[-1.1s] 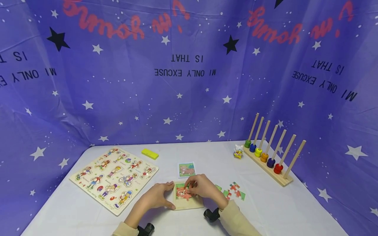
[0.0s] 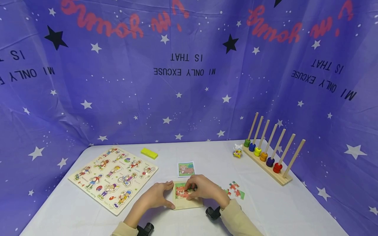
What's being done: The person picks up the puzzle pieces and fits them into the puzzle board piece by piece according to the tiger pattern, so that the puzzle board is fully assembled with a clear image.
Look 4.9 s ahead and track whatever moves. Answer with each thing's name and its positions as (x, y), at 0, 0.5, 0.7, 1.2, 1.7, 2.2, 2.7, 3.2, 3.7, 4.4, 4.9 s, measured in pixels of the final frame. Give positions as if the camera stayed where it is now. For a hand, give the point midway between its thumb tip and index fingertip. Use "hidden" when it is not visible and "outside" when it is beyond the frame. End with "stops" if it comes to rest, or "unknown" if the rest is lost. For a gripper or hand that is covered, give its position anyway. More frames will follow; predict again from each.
orange and teal jigsaw piece: (234, 186) (234, 186) (234, 186) (234, 186) (234, 186) (233, 185) (232, 185) (231, 183) (222, 182) (208, 184) (199, 190)
right hand: (185, 196) (185, 196) (187, 195) (200, 187) (219, 184) (230, 185) (233, 186) (231, 183) (221, 180) (208, 183) (199, 188)

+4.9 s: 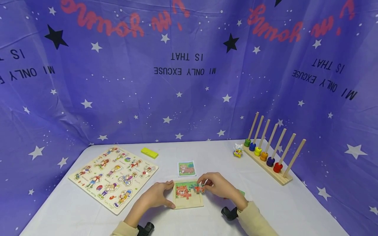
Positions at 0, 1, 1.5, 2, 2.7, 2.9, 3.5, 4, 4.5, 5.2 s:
right hand: (199, 187) (193, 192) (193, 193) (194, 193) (198, 188) (202, 184) (213, 184) (217, 188) stops

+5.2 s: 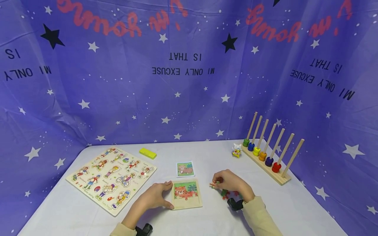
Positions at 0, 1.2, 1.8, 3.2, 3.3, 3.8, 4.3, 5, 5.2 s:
green corner jigsaw piece with paw: (214, 185) (203, 188) (194, 195) (178, 202) stops
right hand: (213, 187) (201, 185) (191, 193) (176, 199) (176, 200) (179, 199) stops

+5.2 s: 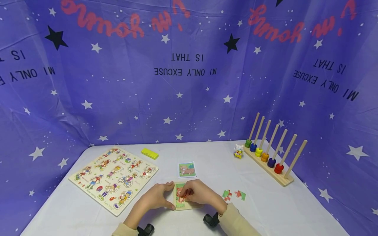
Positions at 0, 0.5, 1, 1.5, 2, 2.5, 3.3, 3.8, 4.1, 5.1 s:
right hand: (182, 200) (181, 199) (180, 199) (180, 199) (181, 200) (188, 193) (210, 191) (220, 195) stops

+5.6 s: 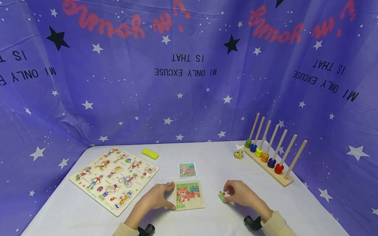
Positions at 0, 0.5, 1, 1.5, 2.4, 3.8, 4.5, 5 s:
green-edged tiger legs jigsaw piece: (223, 196) (222, 196) (221, 197) (221, 196) (206, 196) (189, 202) stops
right hand: (223, 198) (222, 197) (222, 196) (221, 198) (206, 194) (188, 200) stops

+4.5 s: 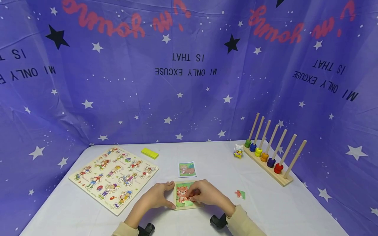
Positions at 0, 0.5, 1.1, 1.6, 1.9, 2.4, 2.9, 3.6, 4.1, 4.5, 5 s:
right hand: (187, 200) (187, 201) (187, 202) (187, 202) (188, 202) (196, 198) (215, 196) (236, 197) stops

